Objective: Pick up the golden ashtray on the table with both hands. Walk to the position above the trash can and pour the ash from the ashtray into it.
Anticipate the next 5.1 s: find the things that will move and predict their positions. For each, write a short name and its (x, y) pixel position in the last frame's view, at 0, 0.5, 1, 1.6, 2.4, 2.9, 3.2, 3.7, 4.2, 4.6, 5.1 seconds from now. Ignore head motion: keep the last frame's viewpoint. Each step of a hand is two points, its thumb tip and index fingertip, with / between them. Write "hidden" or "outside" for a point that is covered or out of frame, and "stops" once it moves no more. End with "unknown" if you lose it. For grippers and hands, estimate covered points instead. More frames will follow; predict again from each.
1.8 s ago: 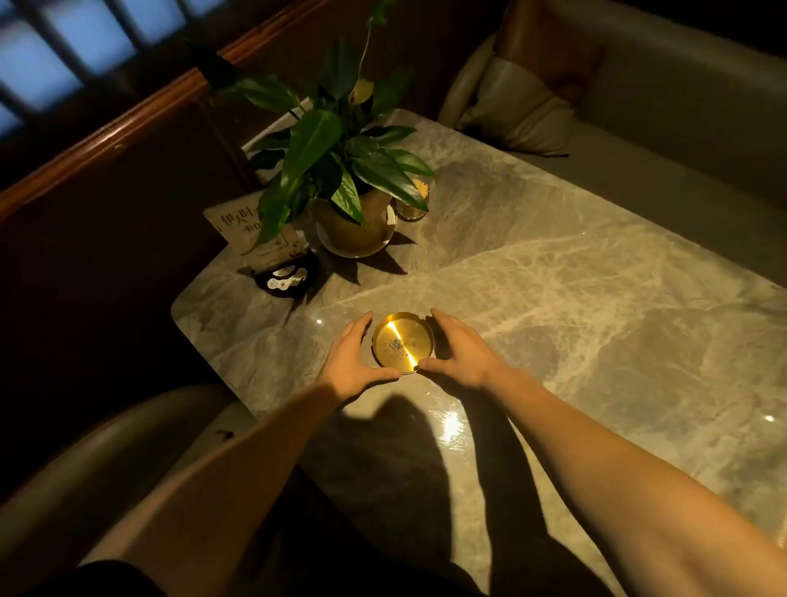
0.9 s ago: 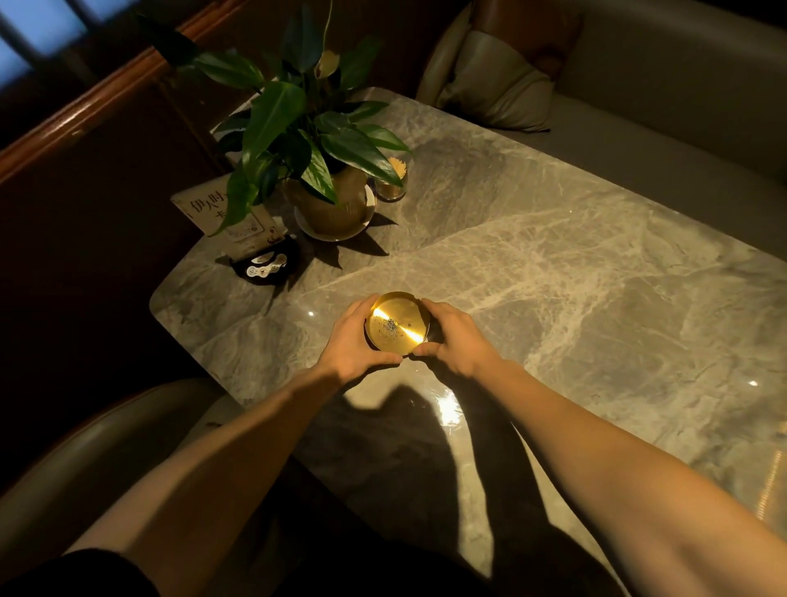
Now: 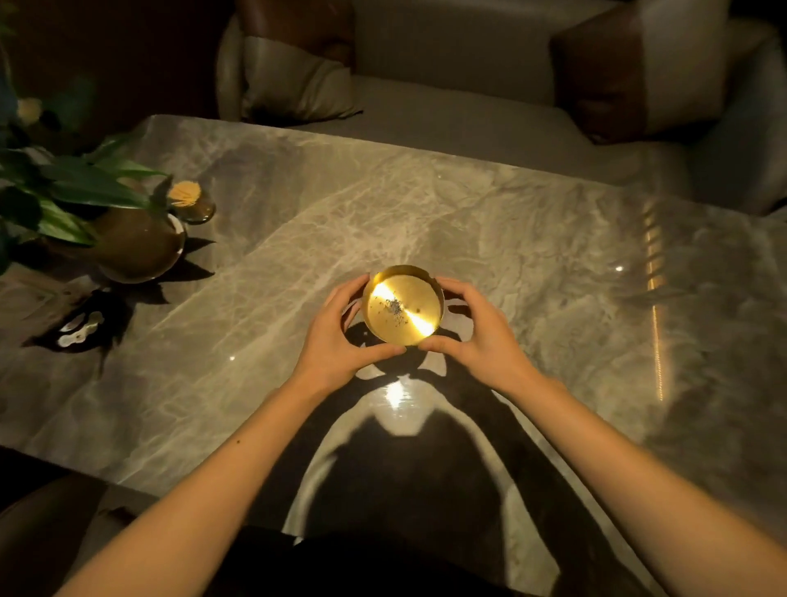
golden ashtray: (403, 305) (563, 327) (761, 381) (764, 352) outside outside outside outside (784, 443) (749, 444) (719, 440)
left hand: (406, 351)/(374, 276) (569, 386)/(526, 302) (766, 441)/(709, 353) (747, 394)/(721, 327) outside outside outside outside outside/(781, 438) (748, 449)/(741, 438) (720, 438)/(707, 435)
right hand: (416, 343)/(431, 283) (597, 382)/(598, 300) outside outside outside outside outside outside outside/(786, 442) (764, 448)/(755, 443) (733, 441)/(726, 438)

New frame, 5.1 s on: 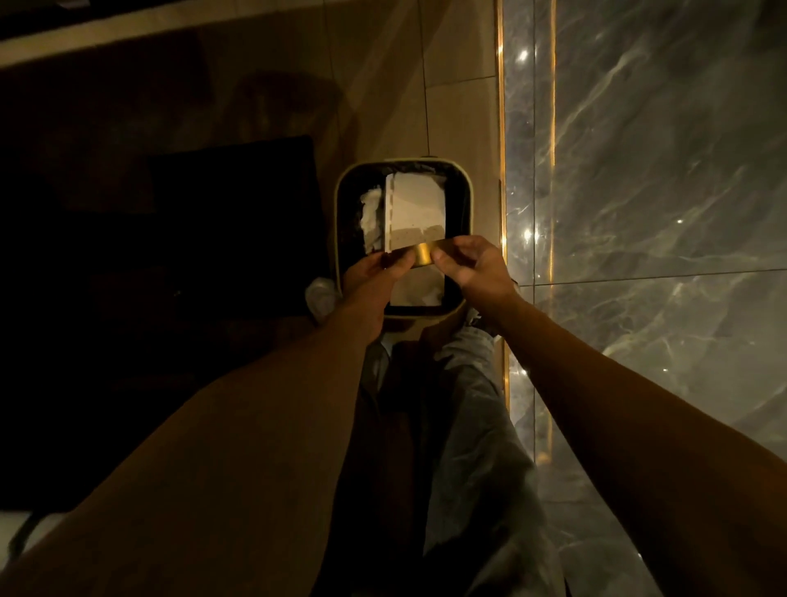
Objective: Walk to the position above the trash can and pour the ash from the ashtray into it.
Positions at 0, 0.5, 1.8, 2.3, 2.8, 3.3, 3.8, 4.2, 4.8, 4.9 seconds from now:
left hand: (414, 254)/(408, 250) (402, 238)/(404, 256) (435, 285)/(399, 222) (443, 290)/(411, 221) (442, 285)/(417, 228) (448, 291)/(418, 236) (446, 279)/(420, 231) (448, 289)/(420, 236) stops
right hand: (434, 255)/(447, 245) (437, 250)/(442, 237) (434, 248)/(433, 231) (447, 255)/(454, 223) (428, 245)/(423, 203) (420, 264)/(413, 226) (417, 253)/(412, 215) (425, 251)/(419, 210) (429, 254)/(426, 210) (432, 240)/(432, 195)

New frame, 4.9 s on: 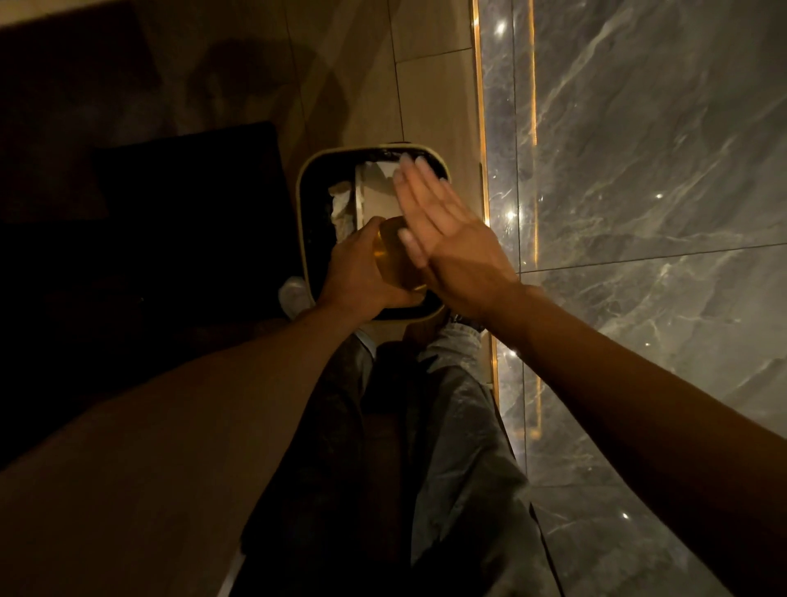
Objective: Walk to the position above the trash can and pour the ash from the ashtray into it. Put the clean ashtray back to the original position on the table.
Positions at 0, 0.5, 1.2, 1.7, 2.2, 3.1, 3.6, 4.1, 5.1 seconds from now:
golden ashtray: (393, 254) (389, 246) (406, 252) (423, 290) (449, 266) hidden hidden hidden hidden
left hand: (430, 293)/(395, 232) (424, 282)/(388, 213) (426, 291)/(378, 223) (408, 266)/(416, 282) (445, 283)/(419, 223) unknown
right hand: (407, 240)/(404, 187) (410, 234)/(404, 183) (429, 238)/(421, 218) (450, 265)/(432, 271) (497, 242)/(483, 232) unknown

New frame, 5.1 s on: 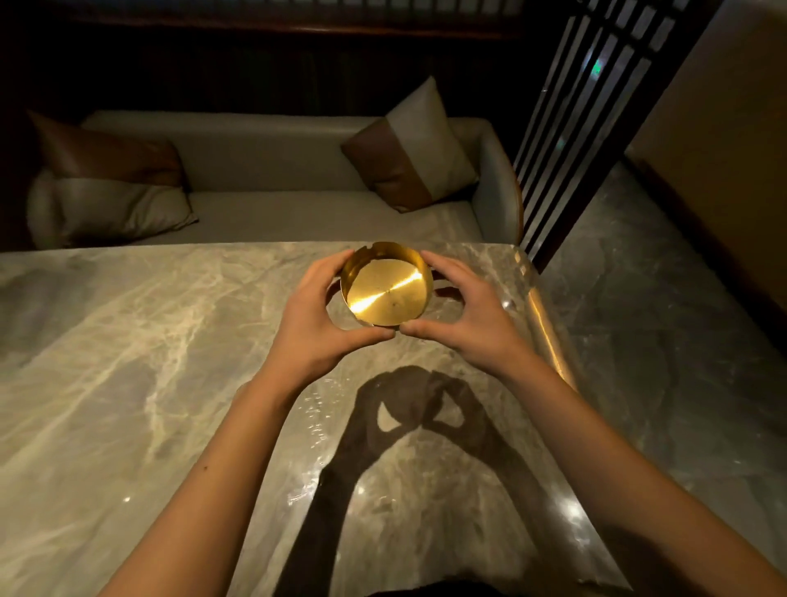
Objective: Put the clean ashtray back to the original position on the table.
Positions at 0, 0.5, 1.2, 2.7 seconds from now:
golden ashtray: (386, 286) (340, 281) (96, 311) outside
left hand: (390, 332)/(360, 252) (349, 329)/(313, 250) (93, 363)/(63, 286) outside
right hand: (397, 327)/(415, 251) (356, 322)/(370, 245) (96, 354)/(110, 280) outside

